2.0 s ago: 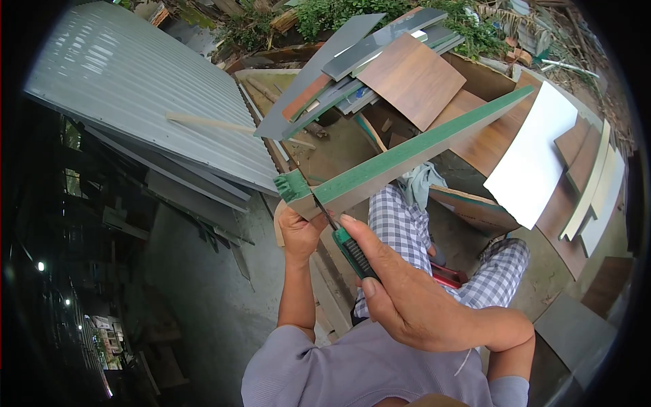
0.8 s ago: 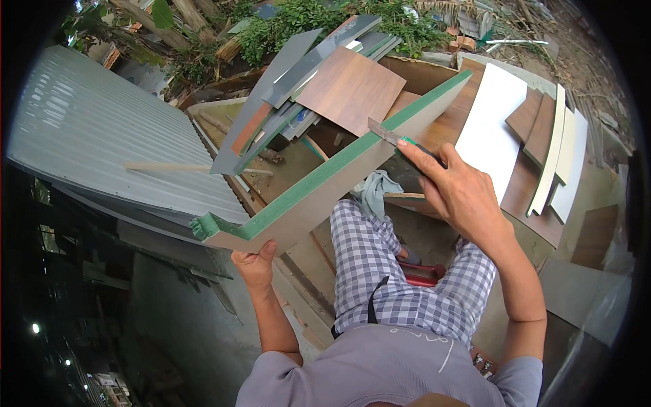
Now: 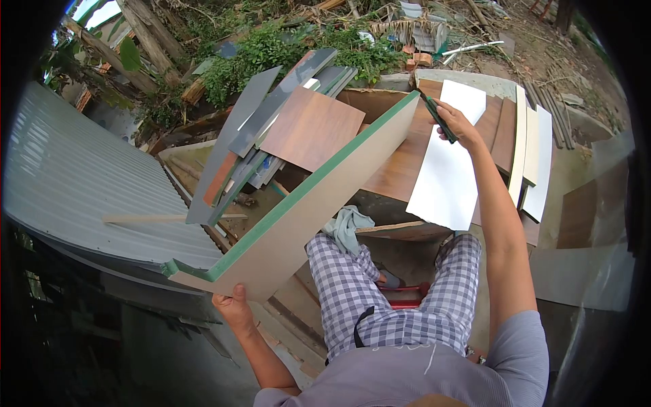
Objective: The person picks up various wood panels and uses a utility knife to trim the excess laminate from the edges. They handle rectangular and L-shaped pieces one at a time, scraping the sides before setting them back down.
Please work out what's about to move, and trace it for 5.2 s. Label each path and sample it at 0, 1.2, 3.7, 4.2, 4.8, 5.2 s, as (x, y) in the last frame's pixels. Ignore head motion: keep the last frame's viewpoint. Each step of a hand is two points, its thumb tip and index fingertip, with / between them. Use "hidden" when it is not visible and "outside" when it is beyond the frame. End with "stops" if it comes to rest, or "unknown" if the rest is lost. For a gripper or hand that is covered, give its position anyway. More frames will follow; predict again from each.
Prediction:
green and black utility knife: (433, 112) (422, 166) hidden hidden (425, 207) (372, 223)
cream L-shaped panel: (310, 209) (245, 155) hidden hidden (249, 114) (268, 199)
left hand: (239, 284)/(234, 272) (149, 105)/(163, 108) unknown
right hand: (438, 109)/(432, 100) (432, 178)/(419, 149) unknown

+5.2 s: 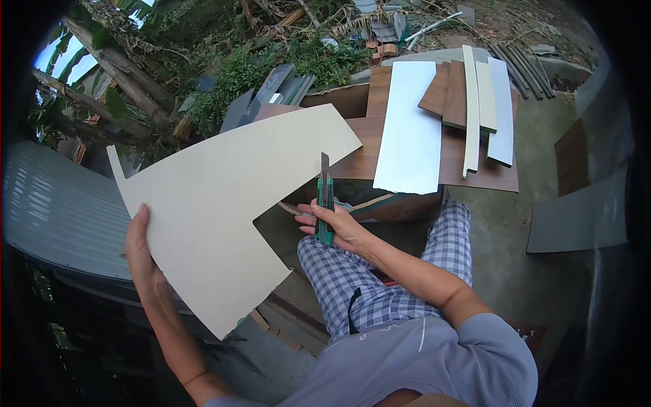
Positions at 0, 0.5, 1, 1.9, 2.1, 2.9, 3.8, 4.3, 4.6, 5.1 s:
green and black utility knife: (324, 199) (327, 193) (376, 140) (477, 154) (480, 163) (469, 180) (456, 216) (381, 170) (293, 205) (328, 161)
cream L-shaped panel: (229, 193) (254, 219) (307, 196) (369, 170) (379, 159) (388, 151) (350, 145) stops
square brown woodgrain panel: (277, 112) (277, 112) (277, 112) (277, 112) (277, 112) (277, 112) (259, 145) (227, 167) (234, 180) (208, 198)
left hand: (142, 204)/(156, 200) (166, 254)/(176, 244) (245, 228)/(252, 216) (342, 229)/(348, 219) (361, 220)/(367, 211) (411, 211)/(419, 213) (272, 154)/(277, 152) (280, 192)/(278, 188) (297, 211)/(290, 197) (285, 226)/(277, 215)
right hand: (315, 204)/(307, 203) (316, 196)/(305, 196) (363, 144)/(356, 149) (467, 149)/(461, 153) (472, 159)/(467, 161) (464, 178)/(459, 180) (447, 216)/(444, 217) (387, 199)/(382, 156) (329, 225)/(288, 191) (356, 182)/(322, 147)

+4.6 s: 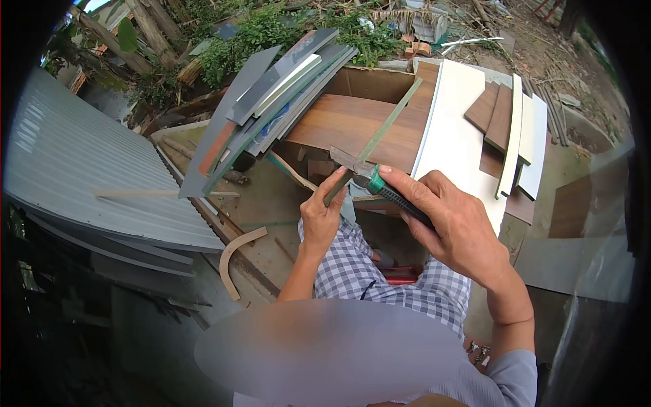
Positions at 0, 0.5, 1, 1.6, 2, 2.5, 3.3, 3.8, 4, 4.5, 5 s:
green and black utility knife: (382, 186) (423, 148) (447, 103) (423, 145) (414, 168) (395, 228) (442, 181) (512, 164) (531, 183) (530, 201) (523, 200)
square brown woodgrain panel: (378, 137) (364, 151) (339, 161) (315, 141) (294, 121) (385, 130) (391, 143) (389, 152) (393, 150) (441, 169) (451, 175)
left hand: (344, 189)/(339, 171) (329, 203)/(321, 188) (307, 208)/(305, 199) (281, 205)/(279, 189) (261, 181)/(264, 164) (335, 155)/(342, 148) (345, 164)/(351, 156) (351, 173)/(353, 162) (379, 170)/(372, 157) (430, 186)/(428, 179) (448, 213)/(453, 226)
right hand: (414, 219)/(389, 168) (442, 178)/(425, 131) (451, 125)/(446, 98) (426, 154)/(417, 136) (419, 175)/(414, 162) (389, 241)/(403, 210) (437, 199)/(450, 166) (510, 170)/(517, 155) (529, 191)/(534, 177) (530, 206)/(534, 193) (522, 206)/(527, 193)

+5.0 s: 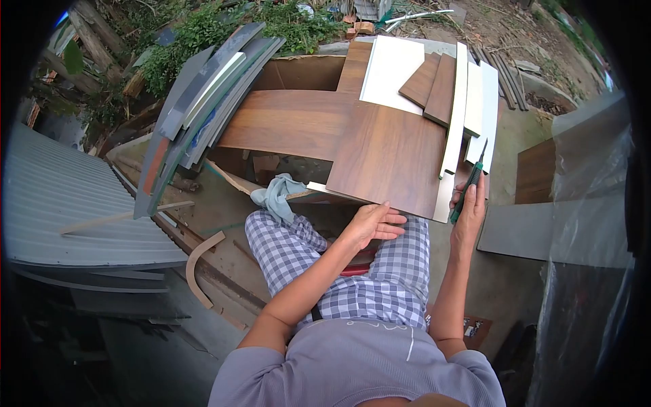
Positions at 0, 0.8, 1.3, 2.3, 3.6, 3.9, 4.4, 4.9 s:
green and black utility knife: (473, 178) (441, 190) (440, 215) (414, 210) (150, 265) (176, 238) (242, 155) (295, 110)
long glossy dark gray panel: (206, 76) (206, 76) (206, 77) (182, 70) (199, 169) (201, 168) (193, 172) (187, 165)
left hand: (387, 201)/(396, 212) (151, 146)/(160, 150) (162, 122)/(168, 125) (98, 139)/(103, 134) (141, 242)/(121, 224) (141, 241)/(121, 224) (132, 239)/(117, 224) (122, 235)/(114, 219)
right hand: (472, 185)/(477, 169) (444, 198)/(448, 176) (439, 221)/(449, 199) (412, 226)/(420, 201) (196, 292)/(152, 248) (214, 261)/(181, 218) (261, 170)/(252, 142) (302, 117)/(300, 103)

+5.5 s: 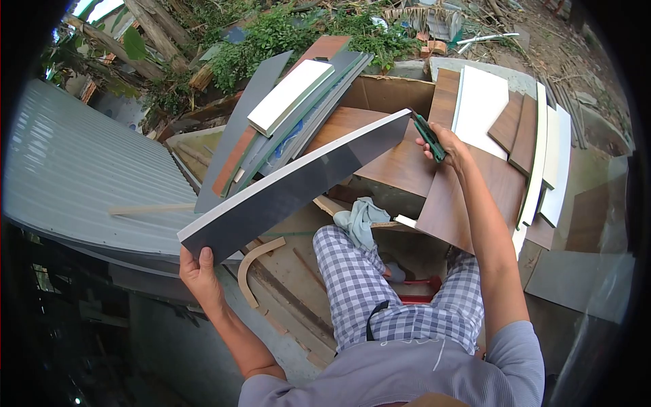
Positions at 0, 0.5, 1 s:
green and black utility knife: (425, 133) (422, 148) (418, 159)
long glossy dark gray panel: (297, 185) (300, 186) (287, 200)
left hand: (205, 246)/(197, 230) (206, 243)/(201, 229) (190, 235)/(173, 213)
right hand: (431, 124)/(423, 131) (424, 134)/(417, 147) (424, 155)/(414, 153)

